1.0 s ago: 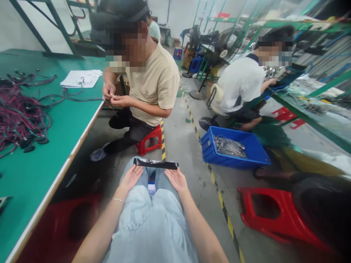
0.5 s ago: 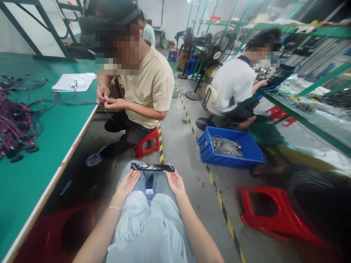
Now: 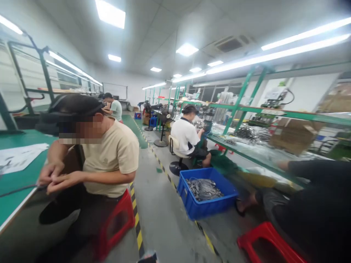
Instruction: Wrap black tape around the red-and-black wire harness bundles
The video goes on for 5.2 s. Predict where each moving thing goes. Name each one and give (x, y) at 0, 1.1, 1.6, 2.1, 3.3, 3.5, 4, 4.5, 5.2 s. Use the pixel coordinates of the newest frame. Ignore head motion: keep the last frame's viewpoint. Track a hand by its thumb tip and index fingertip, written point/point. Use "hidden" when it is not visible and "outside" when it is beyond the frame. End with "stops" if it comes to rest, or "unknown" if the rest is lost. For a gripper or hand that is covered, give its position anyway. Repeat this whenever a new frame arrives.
strip of black tape: (146, 259) outside outside (110, 250) (96, 260) (101, 258) (107, 260) outside outside
left hand: (81, 224)/(88, 220) outside outside (89, 261)/(91, 262) outside outside outside outside outside

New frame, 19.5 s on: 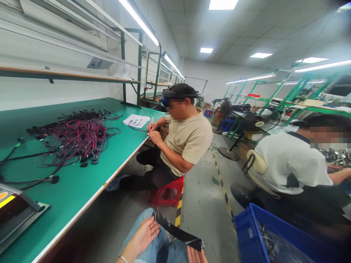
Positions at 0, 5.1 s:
strip of black tape: (176, 232) (167, 225)

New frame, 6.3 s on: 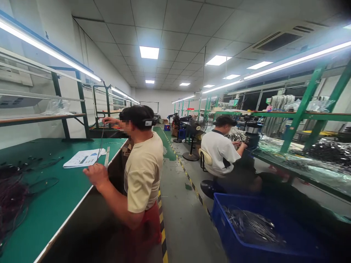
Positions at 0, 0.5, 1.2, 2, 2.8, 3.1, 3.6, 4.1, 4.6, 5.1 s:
strip of black tape: hidden outside outside outside (124, 248) (127, 240) (126, 234) (133, 218) (133, 218) (136, 218)
right hand: (181, 239)/(175, 233) (173, 245)/(165, 247) outside outside (169, 255)/(167, 253) (168, 241)/(165, 236) (161, 239)/(159, 233) (162, 224)/(161, 219) (161, 225)/(161, 219) (164, 224)/(162, 218)

